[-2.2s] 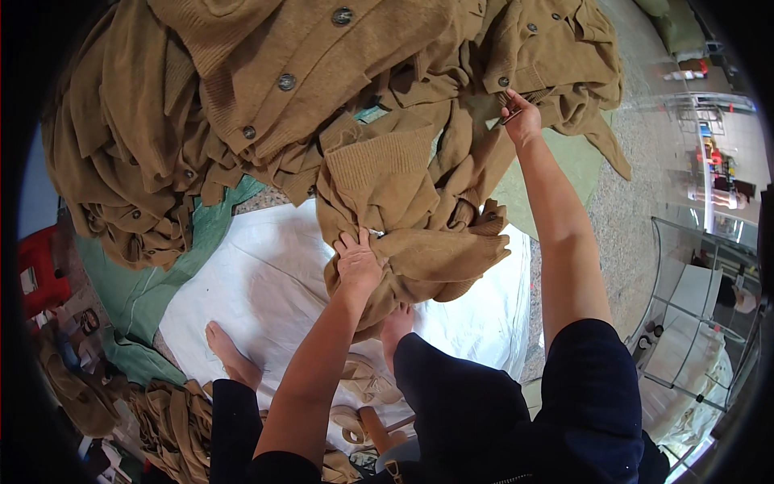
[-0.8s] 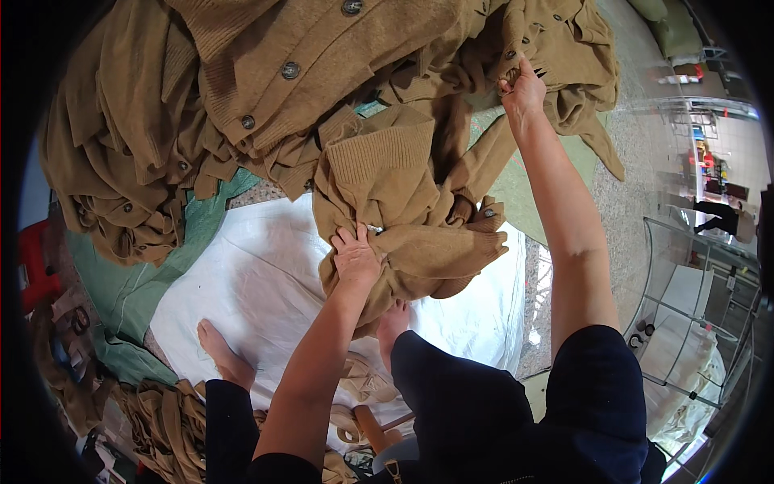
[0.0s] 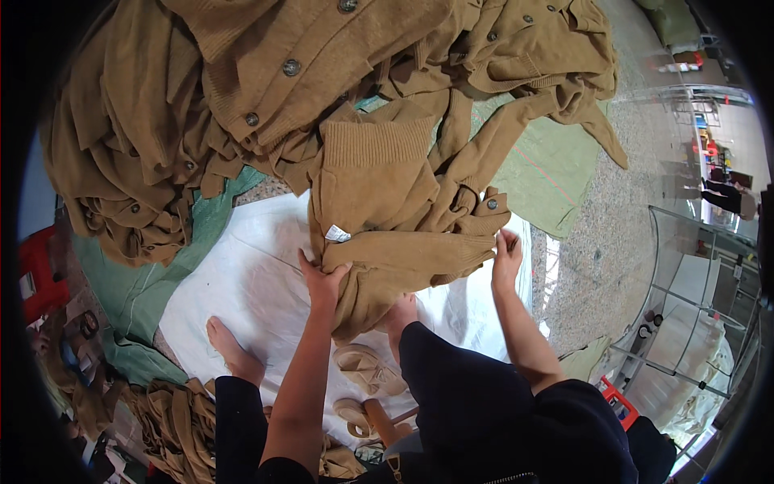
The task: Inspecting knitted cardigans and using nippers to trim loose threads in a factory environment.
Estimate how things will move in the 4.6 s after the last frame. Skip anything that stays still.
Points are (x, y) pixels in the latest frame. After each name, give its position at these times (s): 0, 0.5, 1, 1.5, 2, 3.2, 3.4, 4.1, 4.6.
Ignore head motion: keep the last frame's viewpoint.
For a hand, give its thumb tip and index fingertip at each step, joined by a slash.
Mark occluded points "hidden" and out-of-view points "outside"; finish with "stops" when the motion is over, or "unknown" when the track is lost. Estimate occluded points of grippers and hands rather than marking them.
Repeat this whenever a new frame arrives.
thread nippers: (497, 241) (603, 143) (678, 52) (484, 282) (426, 306) (386, 463) (407, 445) (298, 103) (282, 104)
brown knitted cardigan: (393, 230) (409, 217) (618, 5) (553, 38) stops
left hand: (346, 264)/(307, 247) (413, 317)/(414, 286) unknown
right hand: (498, 234)/(500, 231) (465, 261)/(447, 255) (677, 31)/(667, 21) (470, 282)/(467, 287) (422, 316)/(411, 302) (388, 456)/(372, 468) (411, 441)/(393, 445) (310, 110)/(308, 98) (303, 112)/(293, 100)

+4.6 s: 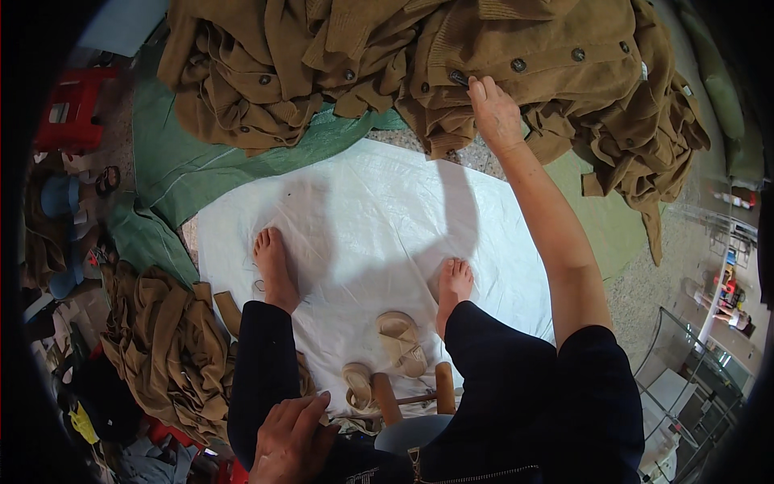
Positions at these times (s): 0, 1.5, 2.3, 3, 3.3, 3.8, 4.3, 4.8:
thread nippers: (462, 80) hidden hidden hidden outside outside (692, 262) (506, 415)
brown knitted cardigan: hidden hidden (257, 464) (276, 426) outside hidden hidden outside
left hand: (332, 430)/(327, 401) (326, 419)/(327, 394) (290, 406)/(280, 399) (310, 366)/(307, 361) outside outside outside (377, 461)/(380, 457)
right hand: (475, 97)/(473, 82) (444, 123)/(437, 108) (496, 272)/(491, 266) (613, 287)/(610, 292) (506, 475)/(498, 470) outside (587, 316)/(619, 180) (482, 417)/(490, 409)

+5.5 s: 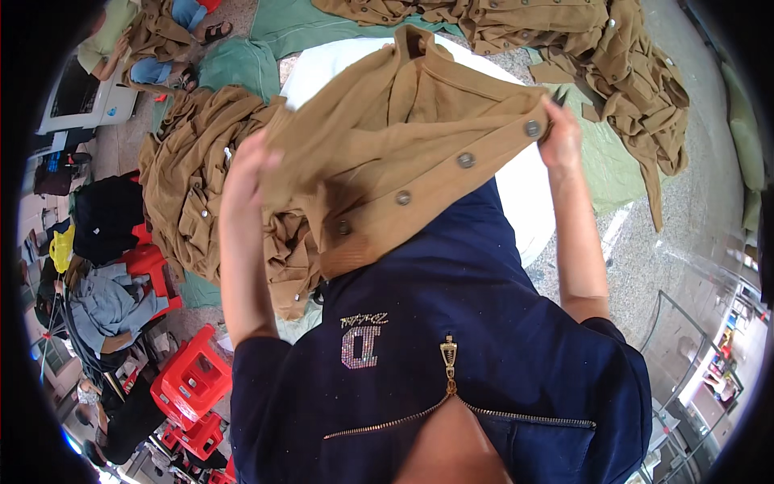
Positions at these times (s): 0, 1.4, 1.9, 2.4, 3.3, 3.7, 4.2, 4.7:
thread nippers: (559, 99) (499, 118) (495, 118) (493, 128) (530, 134) (673, 151) (431, 169) (407, 113)
brown knitted cardigan: (393, 151) (436, 93) (434, 91) (401, 103) (421, 119) (507, 117) (344, 144) (304, 174)
left hand: (274, 152)/(276, 127) (477, 110)/(479, 104) (467, 111)/(472, 103) (454, 115)/(456, 111) (329, 126)/(323, 119) (334, 130)/(330, 133) (320, 112)/(324, 115) (322, 144)/(328, 143)
right hand: (547, 94)/(543, 91) (494, 130)/(507, 113) (494, 129)/(506, 115) (479, 128)/(498, 116) (509, 124)/(510, 124) (633, 100)/(645, 96) (442, 167)/(418, 161) (393, 128)/(377, 122)

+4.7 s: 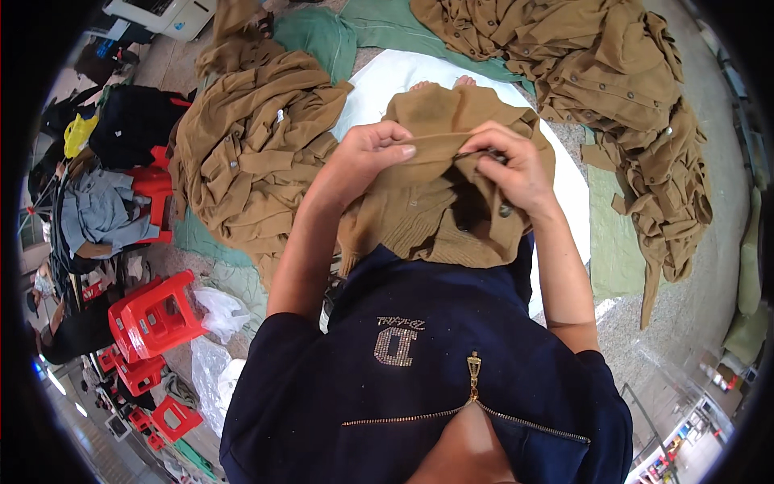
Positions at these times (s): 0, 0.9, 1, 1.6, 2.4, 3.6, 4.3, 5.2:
thread nippers: (497, 156) (461, 206) (463, 200) (493, 178) (491, 206) (474, 180) (484, 170) (495, 234)
brown knitted cardigan: (441, 175) (473, 147) (472, 144) (463, 148) (462, 151) (446, 144) (460, 150) (466, 146)
left hand: (415, 147)/(418, 149) (432, 192)/(434, 169) (433, 192)/(435, 169) (458, 187)/(450, 161) (436, 155)/(447, 150) (444, 184)/(448, 165) (440, 162)/(434, 154) (457, 182)/(461, 165)
right hand: (479, 163)/(469, 152) (454, 190)/(451, 170) (453, 190)/(451, 171) (469, 177)/(482, 178) (478, 179)/(474, 165) (459, 184)/(462, 165) (476, 178)/(478, 163) (487, 200)/(486, 180)

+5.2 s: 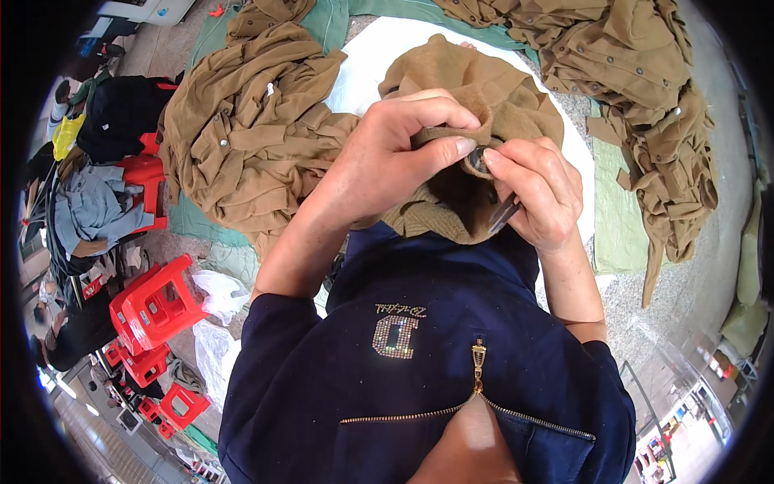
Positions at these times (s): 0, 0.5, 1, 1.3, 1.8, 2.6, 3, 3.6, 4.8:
thread nippers: (504, 212) (474, 183) (507, 156) (516, 153) (499, 185) (509, 173) (491, 139) (577, 126) (519, 190)
brown knitted cardigan: (472, 115) (466, 110) (462, 115) (461, 114) (461, 116) (464, 117) (462, 122) (464, 136) (477, 113)
left hand: (462, 154)/(466, 135) (453, 168)/(452, 135) (459, 161)/(450, 131) (474, 156)/(456, 139) (469, 155)/(455, 145) (461, 169)/(452, 145) (448, 117)/(436, 118) (428, 99)/(406, 117) (476, 177)/(473, 139)
right hand: (495, 175)/(495, 153) (474, 156)/(469, 121) (477, 153)/(486, 145) (482, 149)/(501, 146) (484, 155)/(497, 157) (483, 156)/(492, 145) (490, 145)/(489, 122) (557, 142)/(558, 113) (493, 168)/(506, 143)

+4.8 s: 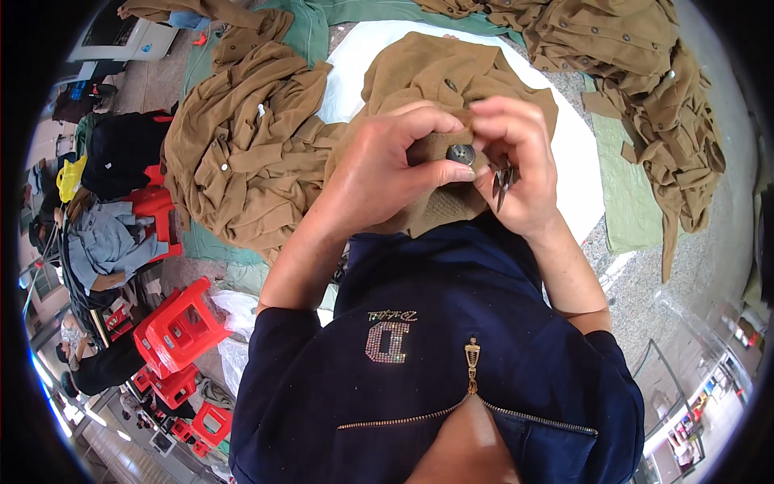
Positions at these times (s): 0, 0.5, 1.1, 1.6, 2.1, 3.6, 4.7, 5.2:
thread nippers: (502, 181) (503, 173) (476, 201) (490, 134) (487, 133) (464, 137) hidden (537, 167)
brown knitted cardigan: (447, 109) (445, 110) (444, 108) (434, 107) (434, 109) (419, 123) (448, 135) (445, 128)
left hand: (456, 175)/(449, 136) (452, 167)/(432, 145) (430, 138)/(439, 124) (435, 145)/(450, 127) (432, 150)/(447, 132) (342, 17)/(348, 3) (451, 163)/(451, 152) (513, 159)/(504, 169)
right hand: (473, 163)/(479, 136) (466, 159)/(476, 156) (473, 159)/(468, 152) (499, 136)/(498, 115) (489, 153)/(489, 112) (438, 138)/(458, 128) (564, 184)/(564, 160) (540, 180)/(551, 165)

